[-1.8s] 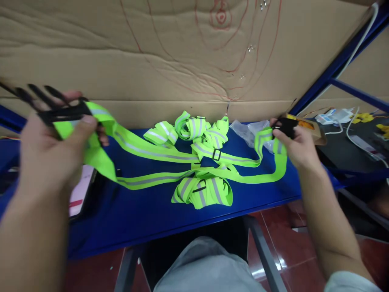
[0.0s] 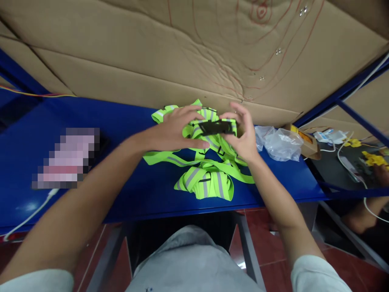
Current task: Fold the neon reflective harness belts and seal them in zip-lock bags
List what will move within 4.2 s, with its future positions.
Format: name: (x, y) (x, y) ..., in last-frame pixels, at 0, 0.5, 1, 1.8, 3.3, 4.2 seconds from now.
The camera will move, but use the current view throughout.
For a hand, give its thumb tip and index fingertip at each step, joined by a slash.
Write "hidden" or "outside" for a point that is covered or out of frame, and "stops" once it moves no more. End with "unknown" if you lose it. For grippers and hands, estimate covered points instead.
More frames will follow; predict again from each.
neon green reflective harness belt: (214, 140) (224, 103) (215, 87) (209, 89) (212, 104) (206, 93)
left hand: (207, 142)/(205, 120) (233, 89)/(220, 80) (225, 76)/(223, 90) (218, 82)/(216, 86) (225, 108)/(225, 106) (210, 75)/(218, 91)
right hand: (218, 131)/(229, 103) (224, 77)/(237, 31) (224, 86)/(218, 57) (219, 84)/(219, 90) (214, 88)/(210, 80) (222, 89)/(204, 79)

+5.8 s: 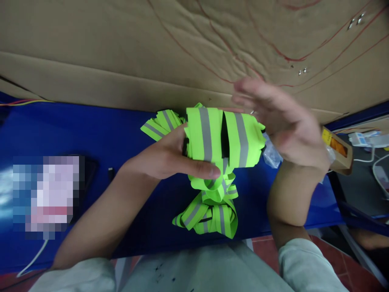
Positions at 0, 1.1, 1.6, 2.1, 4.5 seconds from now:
neon green reflective harness belt: (222, 142) (175, 91) (145, 66) (35, 25) (37, 29)
left hand: (222, 173)/(237, 120) (191, 88)/(166, 56) (163, 63)/(152, 47) outside outside
right hand: (234, 137)/(232, 111) (183, 152)/(190, 146) (165, 143)/(181, 139) (186, 131)/(185, 128) (213, 128)/(211, 129)

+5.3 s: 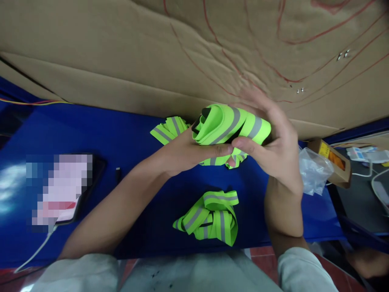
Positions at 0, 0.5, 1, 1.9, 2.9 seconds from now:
neon green reflective harness belt: (230, 127) (226, 142) (208, 132) (213, 132) (190, 111)
right hand: (229, 147)/(238, 100) (243, 159)/(233, 138) (233, 153)/(215, 123) (222, 139)/(208, 113) (207, 140)/(197, 114)

